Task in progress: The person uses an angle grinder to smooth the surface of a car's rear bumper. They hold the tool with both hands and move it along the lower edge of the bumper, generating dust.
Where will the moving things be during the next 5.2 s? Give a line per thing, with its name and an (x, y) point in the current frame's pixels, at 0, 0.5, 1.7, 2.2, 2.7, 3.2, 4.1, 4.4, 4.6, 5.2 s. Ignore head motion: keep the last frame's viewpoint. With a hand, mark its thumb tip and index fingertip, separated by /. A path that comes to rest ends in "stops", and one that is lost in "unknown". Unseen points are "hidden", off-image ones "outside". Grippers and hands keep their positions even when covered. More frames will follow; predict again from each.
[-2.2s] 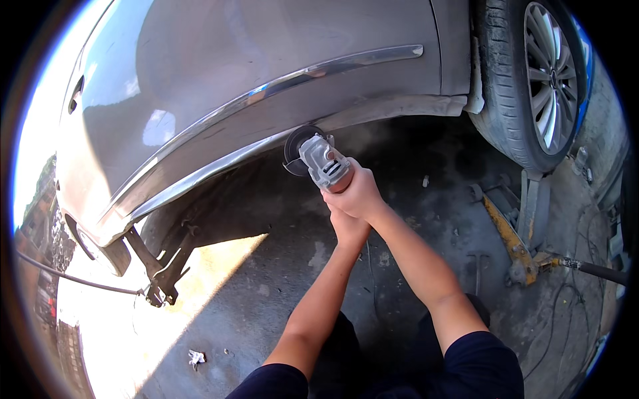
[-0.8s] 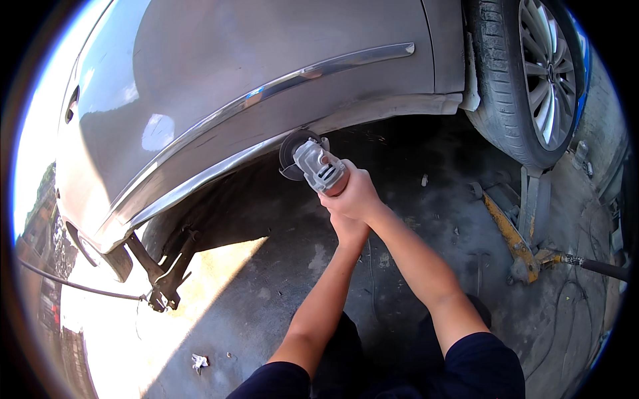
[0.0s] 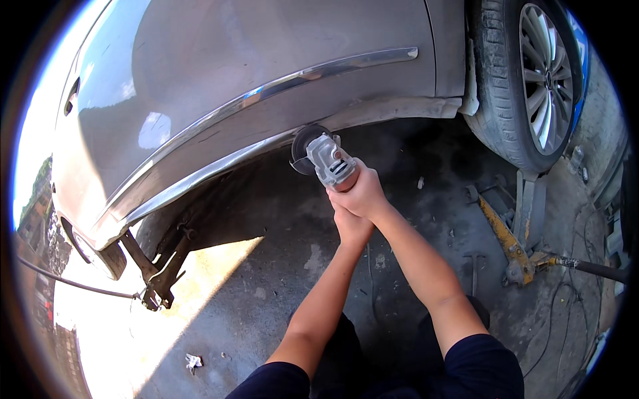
orange and grey angle grinder: (332, 164) (339, 161) (323, 169) (322, 170) (326, 167) (328, 166) (305, 172) (313, 171) (323, 168) (327, 167)
left hand: (375, 198)/(335, 181) (372, 199)/(340, 187) (366, 199)/(328, 184) (364, 202)/(338, 189) (372, 202)/(337, 187) (375, 202)/(343, 186) (358, 204)/(328, 189) (362, 203)/(334, 188) (370, 204)/(344, 187) (377, 206)/(362, 190)
right hand: (326, 188)/(340, 170) (330, 185)/(341, 168) (320, 193)/(332, 175) (318, 193)/(330, 175) (321, 191)/(337, 174) (322, 189)/(339, 174) (304, 198)/(320, 180) (311, 194)/(325, 177) (318, 191)/(336, 175) (324, 194)/(344, 179)

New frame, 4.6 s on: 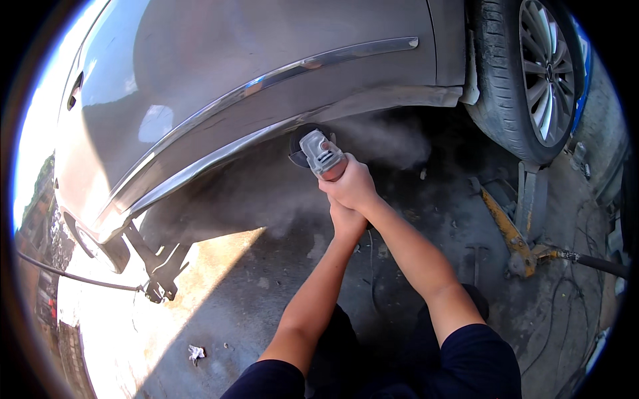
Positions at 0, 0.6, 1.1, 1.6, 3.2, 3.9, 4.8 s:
orange and grey angle grinder: (323, 157) (327, 155) (333, 153) (336, 151) (326, 154) (311, 157) (320, 158)
left hand: (370, 192)/(345, 176) (377, 194)/(362, 179) (383, 196)/(366, 174) (386, 196)/(370, 175) (378, 196)/(363, 180) (368, 193)/(352, 179) (378, 196)/(358, 179)
right hand: (318, 179)/(336, 164) (324, 182)/(344, 167) (330, 177)/(352, 164) (333, 177)/(354, 163) (323, 180)/(344, 165) (311, 184)/(332, 167) (321, 185)/(341, 168)

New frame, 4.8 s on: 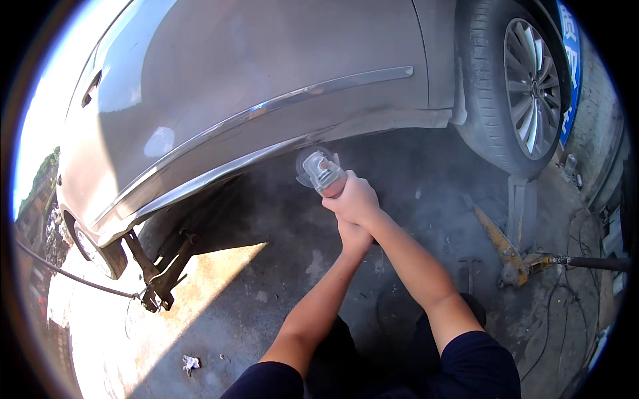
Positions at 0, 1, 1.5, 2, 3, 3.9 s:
orange and grey angle grinder: (324, 175) (323, 172) (306, 180) (312, 175) (319, 172) (316, 173)
left hand: (377, 211)/(358, 196) (367, 208)/(344, 193) (359, 213)/(340, 197) (359, 212)/(342, 198) (363, 207)/(336, 191) (367, 212)/(338, 196)
right hand: (324, 199)/(343, 184) (319, 195)/(337, 183) (310, 206)/(326, 188) (309, 200)/(327, 186) (314, 194)/(332, 182) (314, 199)/(332, 184)

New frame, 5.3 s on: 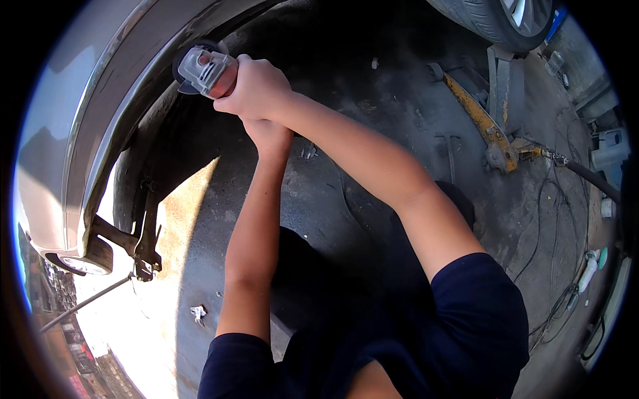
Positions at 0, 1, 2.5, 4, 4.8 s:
orange and grey angle grinder: (210, 73) (230, 113) (232, 66) (217, 78) (238, 62)
left hand: (287, 95)/(262, 81) (285, 140)/(244, 138) (290, 97)/(255, 106) (278, 105)/(243, 113) (293, 98)/(259, 103)
right hand: (218, 106)/(239, 75) (227, 138)/(234, 118) (229, 91)/(226, 82) (216, 105)/(225, 87) (233, 89)/(245, 72)

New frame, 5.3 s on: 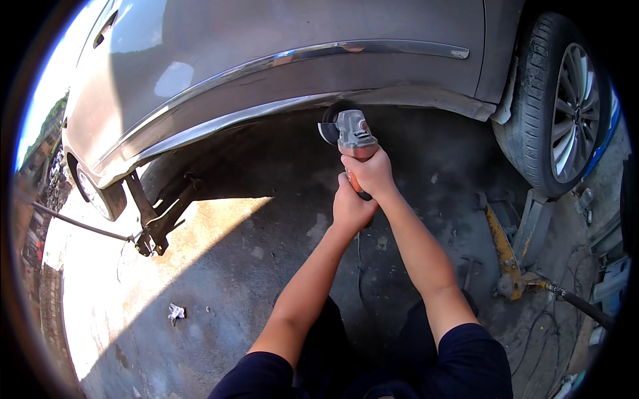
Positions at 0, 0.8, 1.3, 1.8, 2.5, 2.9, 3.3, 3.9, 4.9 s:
orange and grey angle grinder: (355, 139) (361, 137) (357, 134) (352, 135) (352, 133) (351, 133) (346, 141) (340, 146) (280, 196)
left hand: (382, 190)/(353, 179) (387, 191)/(359, 177) (394, 189)/(364, 167) (391, 187)/(365, 164) (390, 187)/(361, 173) (390, 187)/(361, 170) (390, 189)/(360, 177) (386, 192)/(356, 181) (314, 239)/(283, 231)
right hand: (343, 156)/(354, 149) (347, 156)/(361, 146) (345, 156)/(365, 149) (340, 157)/(361, 149) (340, 155)/(361, 147) (339, 156)/(360, 147) (338, 163)/(358, 152) (334, 169)/(349, 156) (278, 216)/(275, 200)

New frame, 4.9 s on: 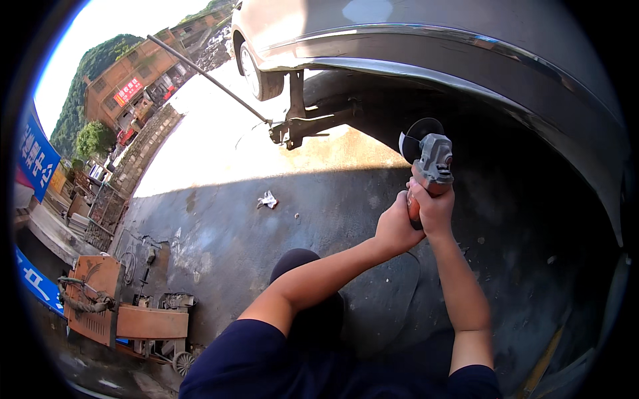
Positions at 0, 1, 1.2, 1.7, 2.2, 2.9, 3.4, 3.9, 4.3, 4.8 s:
orange and grey angle grinder: (430, 167) (457, 183) (429, 167) (433, 168) (453, 194) (512, 183) (516, 178) (507, 174) (518, 183) (502, 167)
left hand: (431, 225)/(412, 198) (449, 234)/(466, 235) (448, 240)/(459, 232) (443, 238)/(455, 217) (462, 264)/(468, 245) (494, 255)/(500, 213) (493, 247)/(494, 205) (482, 229)/(480, 195) (486, 235)/(489, 199) (487, 212)/(483, 176)
right hand: (417, 183)/(424, 168) (431, 198)/(469, 197) (413, 185)/(446, 182) (414, 187)/(449, 173) (439, 214)/(465, 209) (488, 191)/(513, 195) (492, 185)/(511, 179) (481, 180)/(493, 166) (491, 186)/(503, 175) (480, 175)/(491, 159)

